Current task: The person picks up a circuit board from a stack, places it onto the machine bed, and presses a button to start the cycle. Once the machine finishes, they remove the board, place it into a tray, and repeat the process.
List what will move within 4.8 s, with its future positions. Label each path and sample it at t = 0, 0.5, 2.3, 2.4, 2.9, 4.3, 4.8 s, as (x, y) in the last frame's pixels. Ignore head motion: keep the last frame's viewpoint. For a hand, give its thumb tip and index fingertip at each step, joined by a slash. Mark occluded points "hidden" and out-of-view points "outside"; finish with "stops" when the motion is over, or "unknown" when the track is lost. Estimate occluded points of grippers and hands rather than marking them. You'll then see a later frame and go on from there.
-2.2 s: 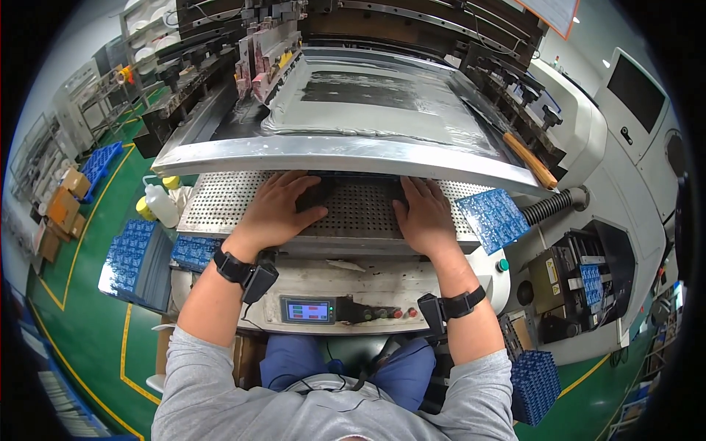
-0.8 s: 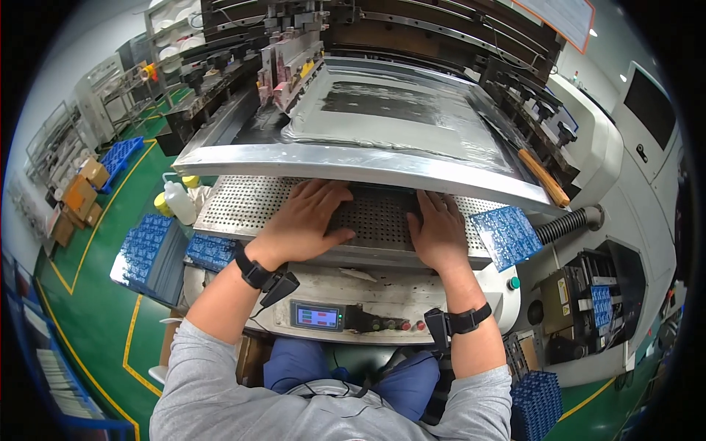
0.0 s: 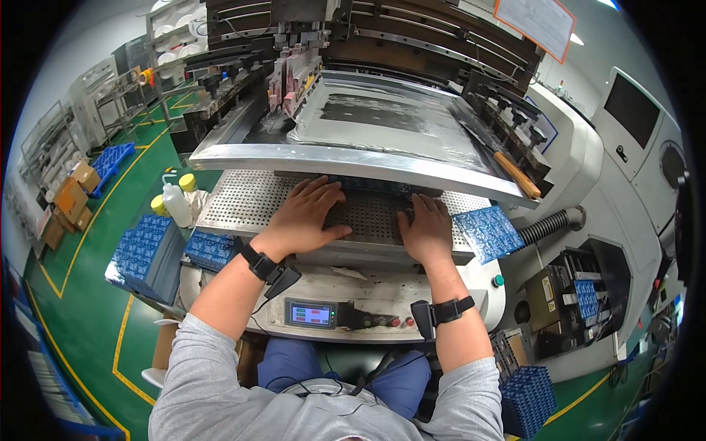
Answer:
blue circuit board: (489, 234) (489, 234) (528, 214) (529, 218) (561, 295) (543, 386) hidden
left hand: (346, 229)/(339, 199) (180, 234)/(169, 222) (211, 205)/(206, 197) (210, 206)/(206, 197) (194, 206)/(192, 196) (186, 204)/(185, 196) (196, 215)/(193, 205)
right hand: (406, 213)/(418, 193) (434, 351)/(439, 330) (521, 233)/(514, 235) (523, 238)/(518, 241) (575, 325)/(572, 328) (548, 385)/(546, 392) (571, 322)/(564, 331)

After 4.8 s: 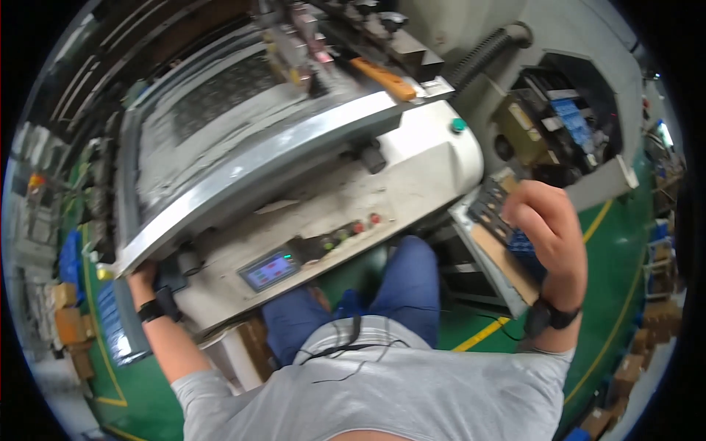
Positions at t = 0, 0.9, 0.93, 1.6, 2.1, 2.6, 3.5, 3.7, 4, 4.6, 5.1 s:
blue circuit board: hidden hidden hidden hidden hidden (229, 138) (261, 110) (298, 102) (387, 103) (390, 105) (399, 108)
blue circuit board: hidden hidden hidden hidden (165, 269) (172, 281) (172, 275) (164, 282) (136, 289) (152, 215) (246, 129)
left hand: (148, 250)/(142, 244) (146, 246)/(139, 239) (146, 246)/(140, 239) (162, 238)/(153, 233) (171, 267)/(144, 266) (183, 299)/(202, 296) (184, 292)/(197, 286) (174, 302)/(185, 297) (145, 315)/(155, 310) (137, 250)/(145, 247) (200, 150)/(203, 150)
right hand: (521, 210)/(518, 214) outside outside/(417, 435) (384, 272)/(374, 235) (370, 254)/(359, 223) (311, 150)/(312, 140) (306, 89)/(313, 83) (355, 83)/(358, 81) (446, 94)/(449, 104) (409, 101)/(410, 89) (300, 120)/(298, 102)

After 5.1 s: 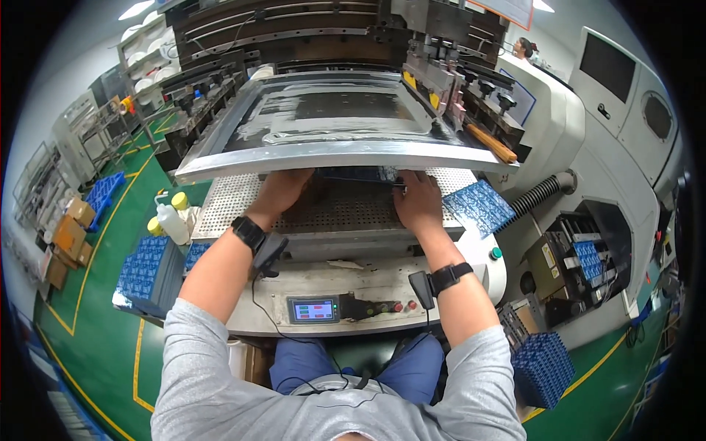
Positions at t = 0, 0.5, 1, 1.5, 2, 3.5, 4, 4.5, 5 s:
left hand: (311, 168)/(310, 171) (315, 201)/(309, 183) (317, 204)/(311, 180) (317, 204)/(310, 179) (317, 200)/(307, 177) (337, 219)/(326, 168) (339, 220)/(332, 175) (233, 243)/(220, 227) (209, 242)/(198, 225)
right hand: (400, 189)/(404, 173) (397, 189)/(395, 175) (397, 192)/(398, 177) (394, 194)/(394, 176) (391, 191)/(392, 175) (394, 194)/(393, 176) (394, 195)/(390, 177) (404, 313)/(398, 294) (493, 241)/(503, 230)

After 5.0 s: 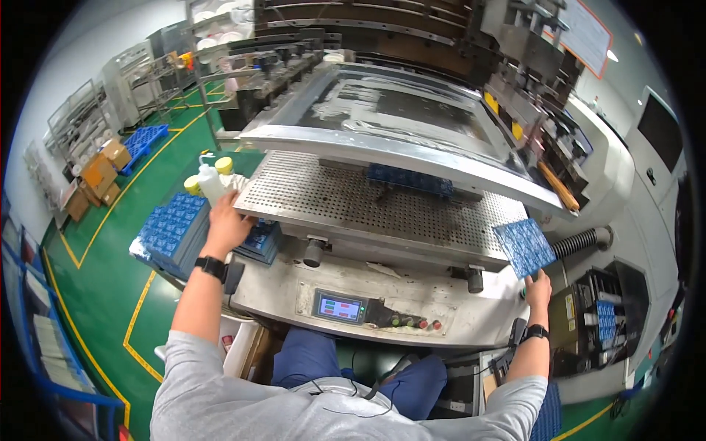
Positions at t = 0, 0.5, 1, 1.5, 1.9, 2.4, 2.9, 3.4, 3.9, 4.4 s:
blue circuit board: (524, 246) (524, 246) (524, 246) (579, 234) (590, 234) (648, 295) (651, 303) (653, 304) (660, 304) (649, 300)
left hand: (252, 211)/(245, 191) (283, 206)/(266, 173) (257, 186)/(253, 172) (257, 184)/(252, 173) (246, 189)/(244, 175) (238, 187)/(238, 176) (236, 182)/(235, 176) (236, 185)/(235, 175) (239, 185)/(238, 175) (226, 200)/(226, 193)
right hand: (528, 282)/(540, 274) (530, 291)/(543, 285) (542, 293)/(542, 288) (573, 256)/(562, 254) (580, 268)/(576, 266) (630, 327)/(628, 327) (626, 332)/(624, 332) (623, 333)/(622, 331) (628, 335)/(627, 334) (609, 322)/(613, 318)

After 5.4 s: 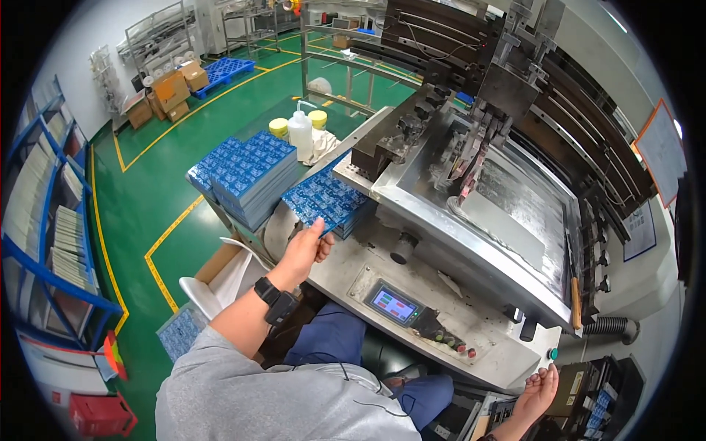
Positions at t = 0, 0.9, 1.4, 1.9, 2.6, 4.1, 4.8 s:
blue circuit board: hidden hidden hidden hidden (494, 248) (538, 316) (538, 316)
blue circuit board: (324, 196) (318, 123) (330, 144) (329, 156) (328, 159) (489, 235) (486, 240)
left hand: (319, 220)/(329, 244) (315, 140)/(335, 151) (335, 159)/(351, 173) (328, 168)/(343, 178) (329, 170)/(344, 180) (471, 215)/(464, 225) (456, 250)/(462, 222)
right hand: (553, 373)/(552, 363) (529, 375)/(531, 367) (496, 351)/(500, 344) (511, 276)/(516, 272) (529, 275)/(531, 274) (500, 264)/(510, 255) (503, 265)/(512, 254)

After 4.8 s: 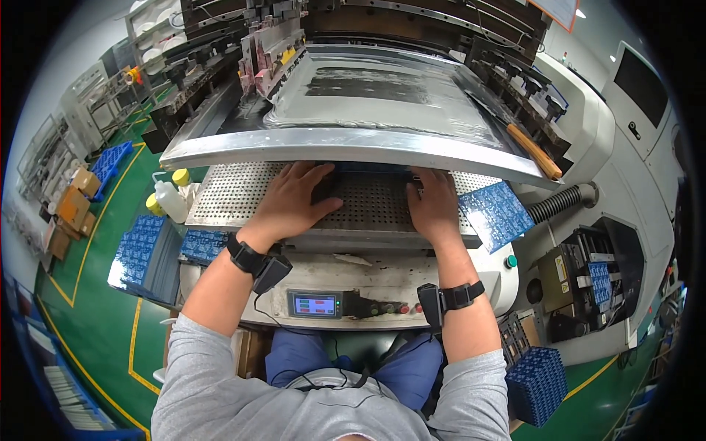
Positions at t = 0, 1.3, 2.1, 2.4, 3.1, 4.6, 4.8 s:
left hand: (336, 200)/(326, 165) (337, 201)/(327, 165) (334, 203)/(327, 169) (342, 207)/(336, 161) (353, 209)/(342, 160) (201, 210)/(193, 200) (198, 210)/(189, 200)
right hand: (413, 186)/(416, 167) (411, 187)/(413, 170) (410, 188)/(411, 172) (411, 189)/(412, 173) (412, 187)/(414, 172) (515, 259)/(517, 254) (545, 228)/(529, 222)

